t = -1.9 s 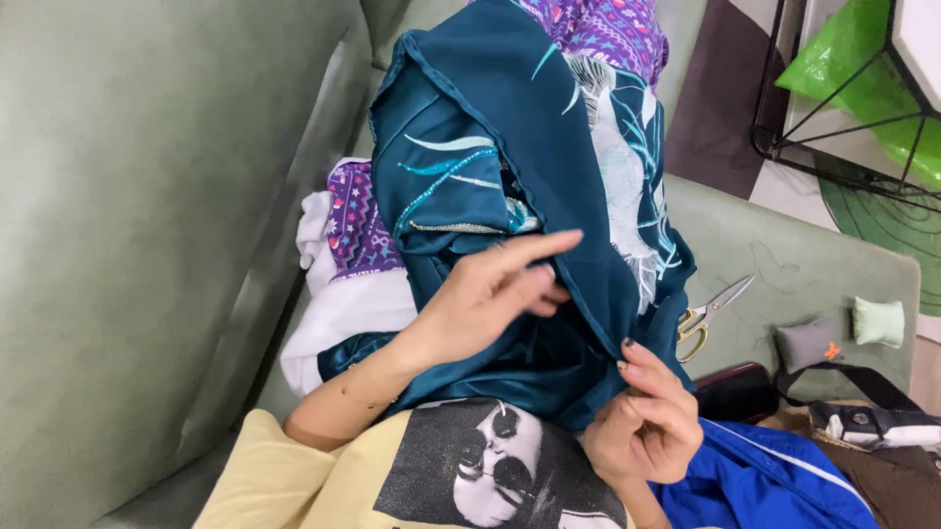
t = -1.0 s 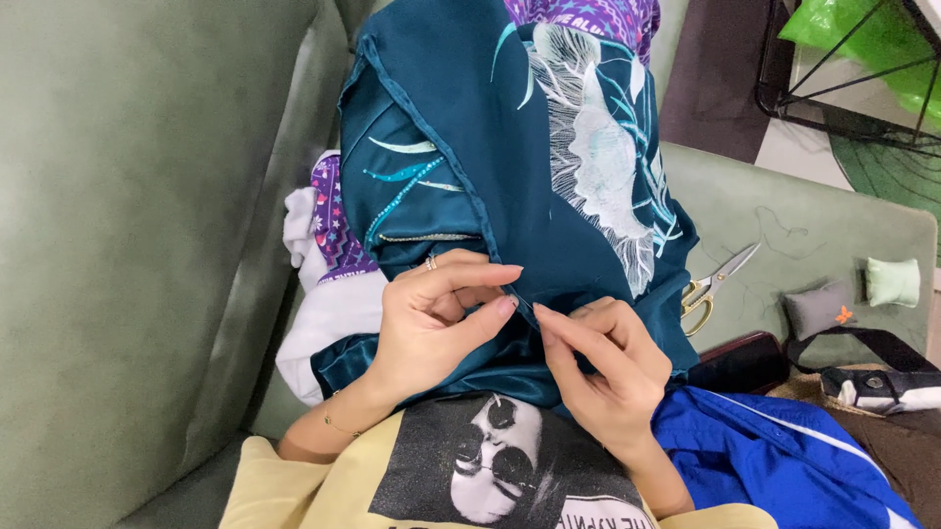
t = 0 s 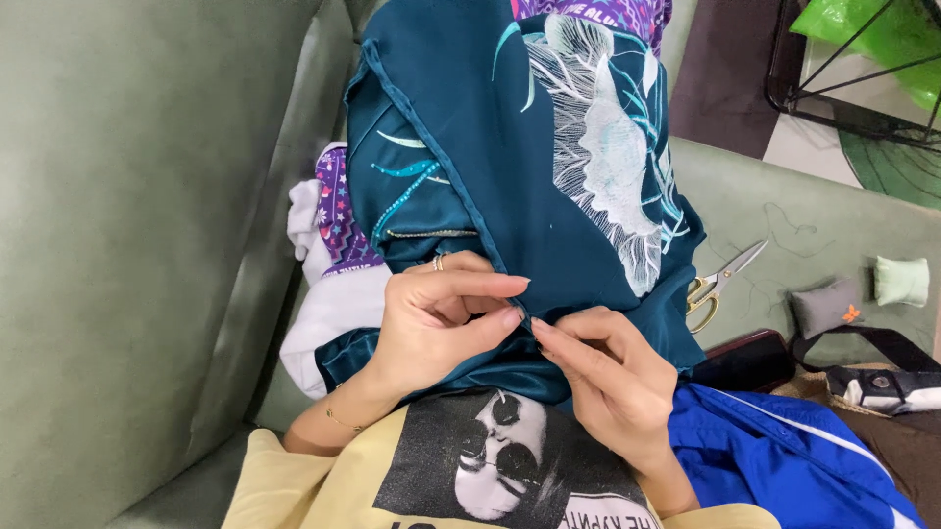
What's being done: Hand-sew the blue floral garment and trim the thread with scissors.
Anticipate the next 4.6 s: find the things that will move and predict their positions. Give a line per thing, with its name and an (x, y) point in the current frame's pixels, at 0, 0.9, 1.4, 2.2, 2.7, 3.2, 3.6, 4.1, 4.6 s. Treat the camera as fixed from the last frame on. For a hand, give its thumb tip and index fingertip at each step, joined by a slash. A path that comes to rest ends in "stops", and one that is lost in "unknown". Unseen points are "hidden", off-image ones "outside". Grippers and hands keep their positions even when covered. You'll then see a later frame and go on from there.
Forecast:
sewing needle with thread: (529, 319) (531, 330) (531, 320) (523, 324) (521, 334) (519, 337) (519, 327) (511, 323) (509, 330)
left hand: (519, 315)/(521, 282) (521, 331)/(523, 274) (512, 314)/(509, 262) (509, 320)/(505, 273) (508, 335)/(501, 274) (508, 339)/(509, 276) (507, 334)/(492, 275) (490, 318)/(482, 273) (492, 323)/(487, 275)
right hand: (555, 341)/(540, 325) (551, 337)/(543, 335) (549, 333)/(545, 324) (541, 339)/(535, 327) (539, 344)/(531, 335) (546, 336)/(534, 338) (538, 330)/(534, 328) (547, 331)/(524, 328) (539, 334)/(523, 333)

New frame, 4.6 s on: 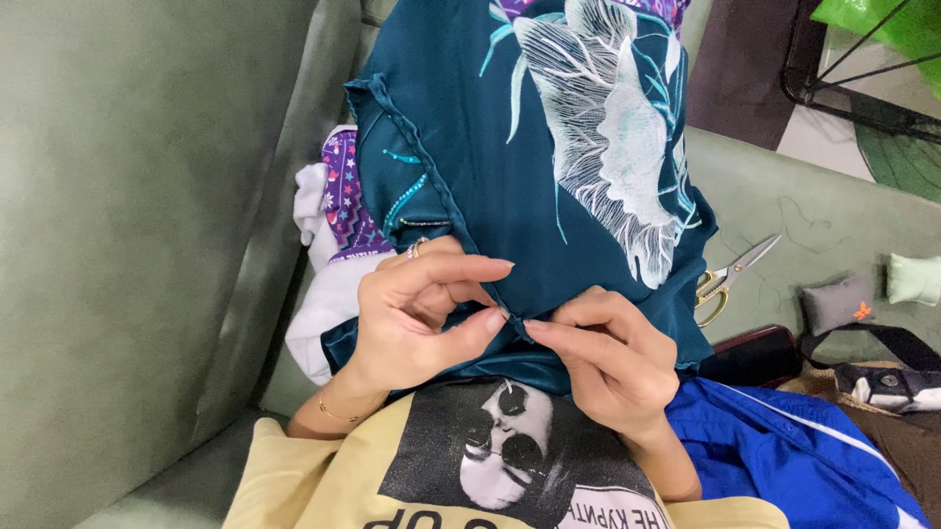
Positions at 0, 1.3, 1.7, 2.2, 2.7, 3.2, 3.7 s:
left hand: (504, 314)/(499, 263) (502, 321)/(496, 263) (506, 325)/(492, 264) (492, 292)/(480, 272) (494, 306)/(481, 262) (496, 311)/(485, 266) (496, 314)/(484, 265)
right hand: (552, 325)/(535, 324) (551, 325)/(534, 326) (539, 326)/(536, 325) (541, 321)/(529, 315) (556, 319)/(529, 317) (546, 319)/(526, 321) (533, 322)/(523, 318)

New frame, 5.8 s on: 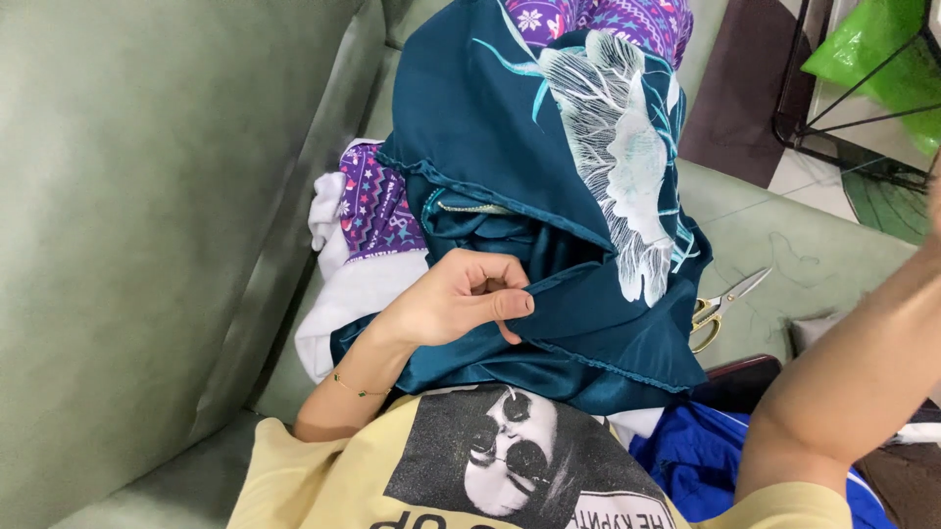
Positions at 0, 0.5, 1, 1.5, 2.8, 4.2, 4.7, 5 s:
left hand: (533, 301)/(530, 310) (521, 264)/(534, 303) (551, 303)/(563, 276) (507, 265)/(525, 257) (487, 274)/(486, 237) (499, 292)/(494, 264) (499, 305)/(492, 263) (499, 309)/(494, 267)

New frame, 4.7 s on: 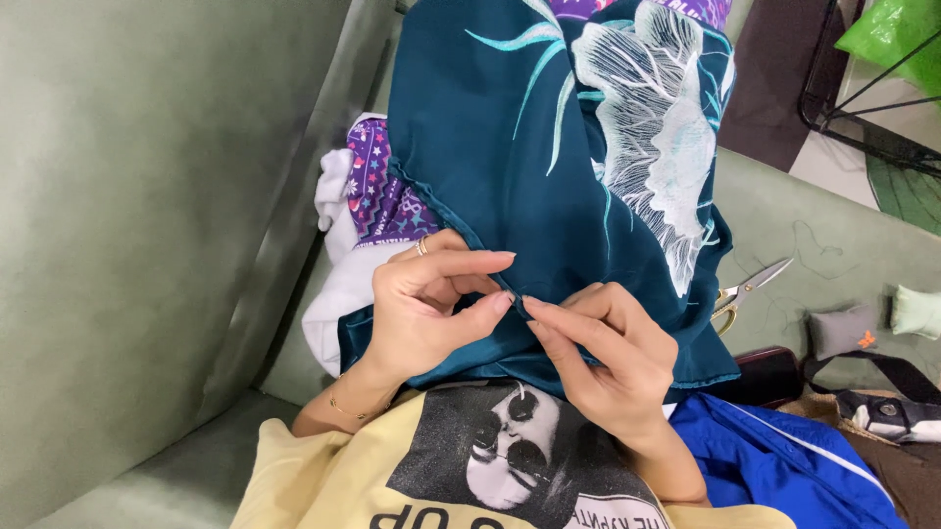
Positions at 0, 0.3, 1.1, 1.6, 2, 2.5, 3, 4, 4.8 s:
left hand: (510, 301)/(503, 256) (509, 305)/(505, 261) (515, 316)/(507, 247) (497, 294)/(488, 242) (498, 297)/(488, 243) (494, 303)/(485, 250) (495, 311)/(491, 251) (490, 294)/(480, 254) (492, 301)/(483, 246)
right hand: (537, 316)/(535, 302) (539, 316)/(536, 308) (523, 318)/(534, 317) (536, 302)/(531, 303) (534, 310)/(532, 308) (542, 311)/(521, 310) (532, 320)/(522, 320) (532, 304)/(525, 301) (541, 304)/(524, 310)

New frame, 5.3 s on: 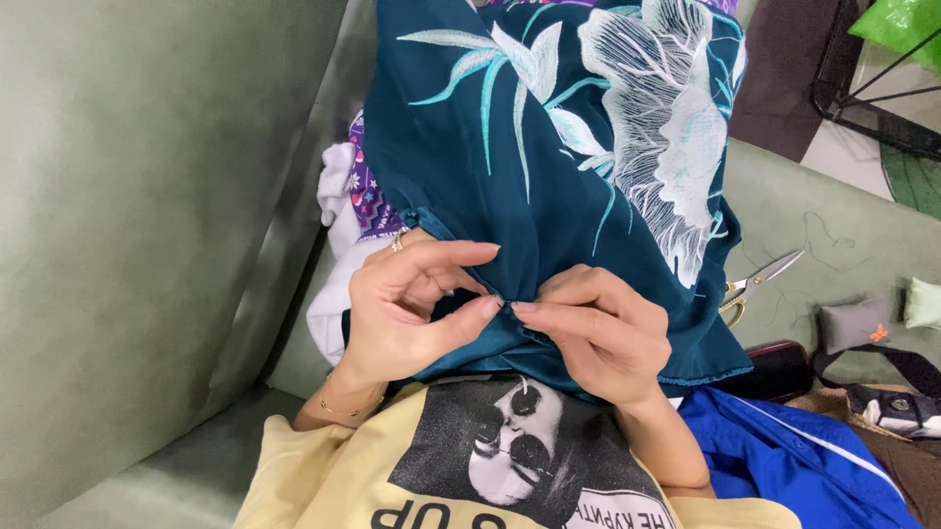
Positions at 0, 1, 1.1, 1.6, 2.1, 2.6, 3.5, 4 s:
sewing needle with thread: (509, 304) (504, 284) (503, 285) (502, 296) (506, 300) (501, 281) (497, 290) (500, 292)
left hand: (491, 303)/(484, 243) (484, 285)/(471, 239) (485, 287)/(472, 239) (488, 295)/(478, 239) (491, 302)/(481, 242) (492, 292)/(471, 222) (479, 291)/(470, 237) (481, 295)/(470, 245)
right hand: (531, 305)/(522, 314) (539, 290)/(521, 291) (538, 291)/(518, 290) (535, 298)/(515, 303) (531, 298)/(517, 312) (528, 292)/(509, 285) (536, 292)/(511, 293) (520, 302)/(509, 296)

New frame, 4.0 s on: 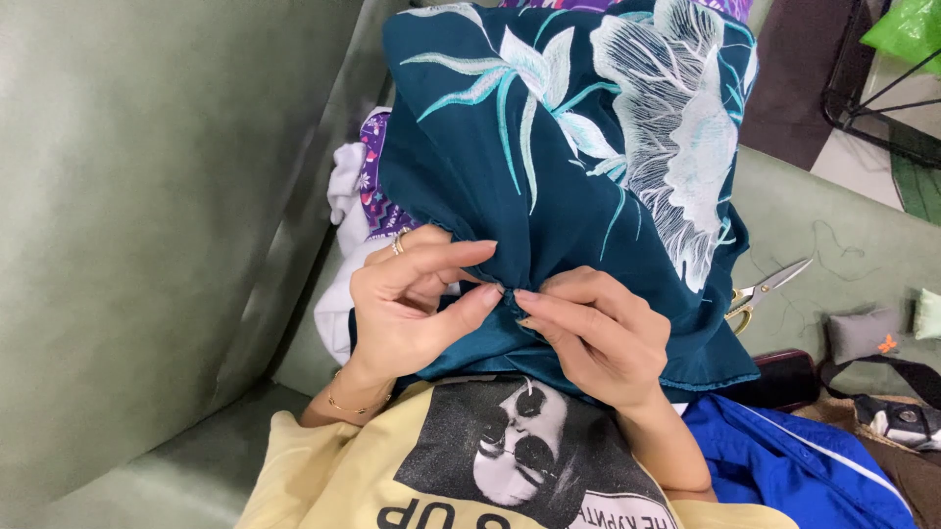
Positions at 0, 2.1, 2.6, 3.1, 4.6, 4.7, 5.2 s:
teal floral embroidered garment: (562, 195) (570, 205) (577, 213) (566, 208) (586, 182) (596, 186) (578, 179)
left hand: (491, 295)/(481, 245) (535, 291)/(538, 306) (554, 308)/(538, 321) (535, 280)/(536, 292) outside outside (545, 114)/(533, 121)

